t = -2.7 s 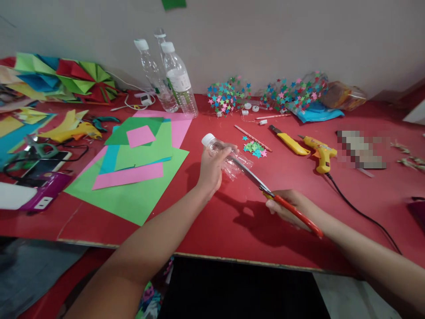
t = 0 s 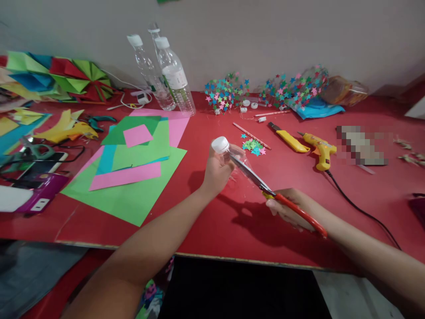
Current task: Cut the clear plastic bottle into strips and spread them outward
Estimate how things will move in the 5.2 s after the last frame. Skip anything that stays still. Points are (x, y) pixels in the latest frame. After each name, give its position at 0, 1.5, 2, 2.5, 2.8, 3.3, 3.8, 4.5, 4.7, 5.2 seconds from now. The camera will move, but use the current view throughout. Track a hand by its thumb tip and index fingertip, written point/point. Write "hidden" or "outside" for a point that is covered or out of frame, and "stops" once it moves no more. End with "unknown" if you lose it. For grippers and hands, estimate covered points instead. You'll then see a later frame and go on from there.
cut clear plastic bottle top with white cap: (232, 162) (232, 161) (245, 174) (249, 172) (250, 174) (249, 175) (246, 172) (218, 152) stops
large scissors with orange and yellow handles: (272, 194) (270, 185) (270, 179) (270, 180) (273, 180) (269, 183) (258, 189) (277, 188) (276, 194) (273, 195)
left hand: (241, 157)/(235, 150) (238, 158)/(228, 146) (257, 167)/(240, 152) (250, 162)/(245, 152) (249, 161)/(245, 154) (253, 167)/(246, 155) (252, 169)/(244, 157) (219, 143)/(215, 141) (216, 141)/(212, 142) (217, 140)/(213, 143)
right hand: (260, 203)/(277, 214) (260, 195)/(283, 199) (269, 188)/(279, 188) (267, 187)/(278, 187) (270, 186)/(280, 187) (267, 190)/(279, 191) (261, 197)/(272, 197) (267, 203)/(290, 206) (269, 208)/(292, 212) (267, 208)/(282, 218)

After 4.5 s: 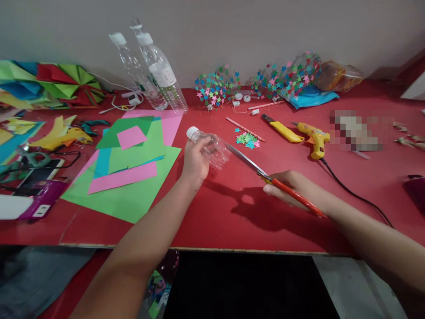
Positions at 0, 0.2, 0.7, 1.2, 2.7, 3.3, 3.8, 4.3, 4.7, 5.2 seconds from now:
cut clear plastic bottle top with white cap: (210, 147) (208, 147) (209, 147) (211, 150) (209, 148) (213, 148) (215, 149) (219, 151) stops
large scissors with orange and yellow handles: (270, 179) (269, 185) (267, 186) stops
left hand: (211, 139)/(206, 137) (207, 136)/(203, 138) (208, 135)/(205, 138) (212, 137)/(206, 140) (213, 136)/(205, 137) (216, 138)/(206, 136) (218, 140)/(207, 136) (223, 144)/(210, 138) (226, 145)/(211, 138) (227, 146)/(210, 138)
right hand: (260, 194)/(283, 196) (262, 199)/(285, 202) (261, 198)/(276, 207) (258, 196)/(272, 208) (255, 197)/(268, 206) stops

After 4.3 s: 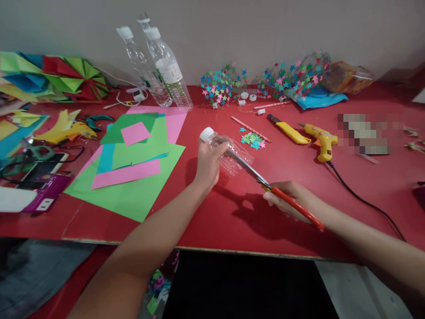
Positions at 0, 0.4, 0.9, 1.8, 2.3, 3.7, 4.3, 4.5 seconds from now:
cut clear plastic bottle top with white cap: (226, 151) (227, 151) (227, 152) (231, 156) (231, 157) (245, 169) (249, 172) (253, 168)
large scissors with orange and yellow handles: (270, 187) (270, 187) (270, 186) (270, 185) (271, 187) (271, 173) (270, 175) (275, 172)
left hand: (230, 143)/(217, 136) (233, 144)/(218, 137) (234, 145)/(217, 137) (244, 151)/(223, 139) (244, 151)/(223, 139) (252, 155)/(240, 138) (254, 168)/(243, 146) (252, 164)/(245, 143)
right hand: (261, 199)/(276, 207) (259, 197)/(274, 206) (259, 198)/(276, 206) (260, 197)/(275, 205) (260, 197)/(277, 203) (270, 182)/(278, 182) (269, 184)/(278, 182) (270, 181)/(281, 181)

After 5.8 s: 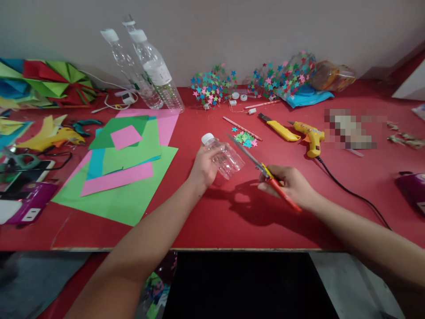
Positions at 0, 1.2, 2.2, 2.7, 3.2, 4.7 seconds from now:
cut clear plastic bottle top with white cap: (223, 156) (210, 150) (211, 147) (211, 147) (214, 148) (218, 151)
large scissors with orange and yellow handles: (267, 174) (262, 182) stops
left hand: (225, 147)/(218, 143) (211, 138)/(203, 139) (214, 137)/(203, 135) (216, 138)/(204, 134) (220, 142)/(206, 136) (225, 145)/(210, 135)
right hand: (255, 187)/(267, 187) (254, 195)/(268, 203) (255, 193)/(267, 204) (250, 189)/(268, 200) (253, 191)/(268, 201) (252, 191)/(264, 203)

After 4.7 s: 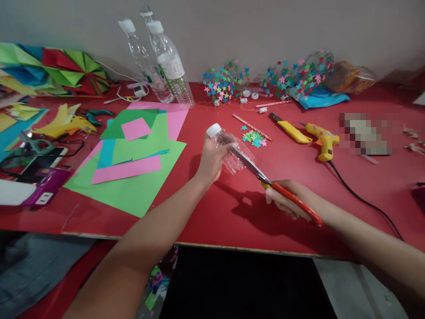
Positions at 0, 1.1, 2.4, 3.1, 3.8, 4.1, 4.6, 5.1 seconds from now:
cut clear plastic bottle top with white cap: (229, 149) (230, 150) (230, 152) (231, 154) (238, 157) (249, 169) (251, 161) (254, 163)
large scissors with orange and yellow handles: (269, 183) (269, 183) (272, 184) (271, 184) (281, 163) (274, 170) (285, 156) (291, 151)
left hand: (237, 143)/(221, 132) (239, 144)/(221, 134) (247, 147)/(226, 132) (243, 146)/(224, 136) (241, 146)/(230, 139) (257, 155)/(241, 139) (254, 155)/(242, 135) (257, 165)/(244, 139)
right hand: (263, 191)/(272, 204) (263, 189)/(272, 204) (260, 195)/(279, 203) (261, 196)/(277, 202) (267, 176)/(275, 179) (266, 177)/(275, 178) (271, 168)/(282, 174) (283, 157)/(283, 174)

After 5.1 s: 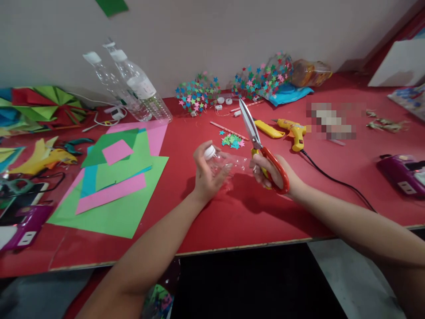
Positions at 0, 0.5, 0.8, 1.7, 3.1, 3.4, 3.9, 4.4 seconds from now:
cut clear plastic bottle top with white cap: (227, 165) (232, 164) (230, 157) (230, 145) (210, 132) (201, 130) (200, 129) (189, 128)
large scissors with orange and yellow handles: (258, 147) (256, 149) (256, 142) (261, 151) (253, 152) (247, 162) (245, 166) (245, 165)
left hand: (230, 166)/(212, 144) (235, 165)/(219, 139) (230, 164)/(216, 135) (230, 161)/(233, 160) (208, 140)/(208, 144) (202, 138)/(204, 139) (198, 140)/(199, 142) (194, 136)/(195, 131)
right hand: (251, 154)/(257, 169) (246, 167)/(251, 172) (243, 157)/(252, 168) (238, 163)/(244, 168) (244, 164)/(253, 168) (240, 177)/(251, 176) (239, 178)/(254, 182) (240, 174)/(253, 183)

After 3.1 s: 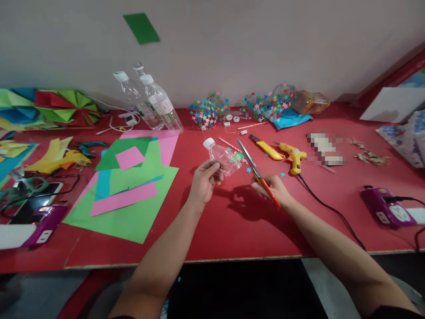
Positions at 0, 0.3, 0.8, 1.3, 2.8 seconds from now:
cut clear plastic bottle top with white cap: (222, 156) (215, 154) (215, 153) (205, 152) (210, 150)
large scissors with orange and yellow handles: (257, 175) (251, 183) (249, 187) stops
left hand: (220, 164)/(219, 166) (216, 162)/(216, 161) (212, 164)/(212, 164) (208, 159)/(209, 154) (219, 166)/(215, 165)
right hand: (249, 187)/(256, 189) (244, 197)/(253, 196) (244, 198)/(256, 202) (245, 196)/(255, 203) (244, 199)/(255, 202)

